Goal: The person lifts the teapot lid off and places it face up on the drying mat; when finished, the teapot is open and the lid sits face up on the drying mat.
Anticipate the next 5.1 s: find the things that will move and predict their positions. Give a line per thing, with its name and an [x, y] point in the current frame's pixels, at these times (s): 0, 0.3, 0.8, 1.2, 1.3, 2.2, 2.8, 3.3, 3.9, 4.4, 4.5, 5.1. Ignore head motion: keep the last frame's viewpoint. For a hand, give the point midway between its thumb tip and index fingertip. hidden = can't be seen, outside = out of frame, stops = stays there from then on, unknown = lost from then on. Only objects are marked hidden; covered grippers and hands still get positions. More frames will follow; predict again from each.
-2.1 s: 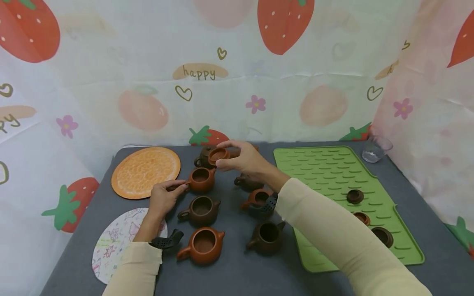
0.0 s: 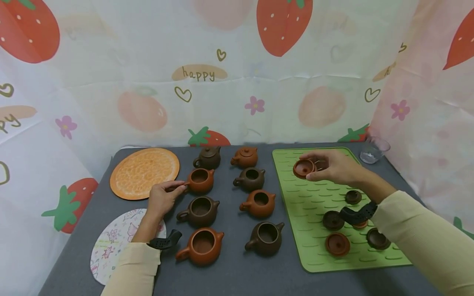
red-brown clay teapot lid: [304, 169] [308, 175] [311, 185] [312, 194] [312, 195] stops
left hand: [187, 181] [187, 181] [186, 181] [186, 181] [187, 181] [186, 180] [186, 167] [205, 152] [227, 145] [233, 148] [233, 149] [235, 156]
right hand: [295, 167] [299, 173] [302, 181] [302, 190] [302, 191] [302, 193] [303, 181] [297, 161] [271, 145] [257, 144] [254, 145] [243, 148]

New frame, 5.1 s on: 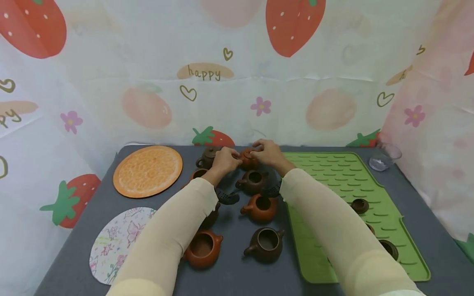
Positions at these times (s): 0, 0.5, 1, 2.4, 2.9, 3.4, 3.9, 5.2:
small red-brown clay teapot lid: [250, 154] [250, 153] [251, 151] [257, 147] [268, 143] [282, 144] [305, 150] [338, 179]
right hand: [247, 150] [245, 152] [248, 150] [252, 144] [263, 144] [276, 145] [295, 150] [326, 176]

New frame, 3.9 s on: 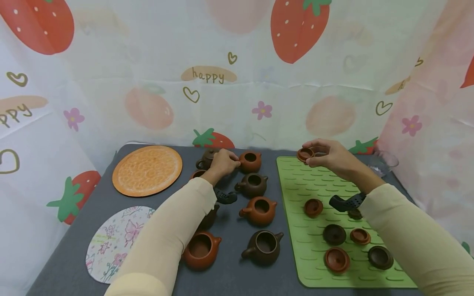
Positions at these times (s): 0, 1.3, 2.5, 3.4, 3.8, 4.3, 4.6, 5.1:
small red-brown clay teapot lid: [305, 155] [337, 184] [337, 192] stops
right hand: [296, 154] [325, 180] [326, 185] [318, 162] [311, 157] [298, 148] [287, 145] [264, 141]

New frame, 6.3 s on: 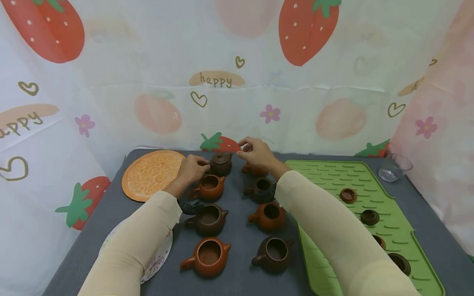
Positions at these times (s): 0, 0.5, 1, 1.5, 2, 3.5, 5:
dark brown clay teapot lid: [220, 158] [220, 158] [219, 160] [218, 160] [217, 158] [233, 143] [303, 144]
right hand: [235, 150] [226, 154] [220, 154] [216, 155] [216, 154] [231, 139] [295, 144]

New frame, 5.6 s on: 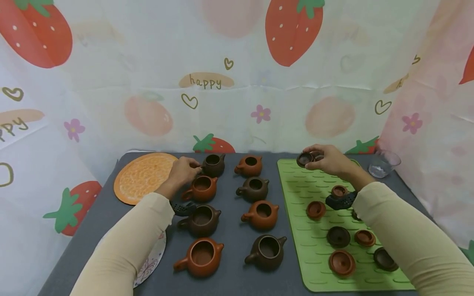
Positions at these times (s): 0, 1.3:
dark brown clay teapot lid: [305, 160] [308, 187]
right hand: [297, 158] [299, 184]

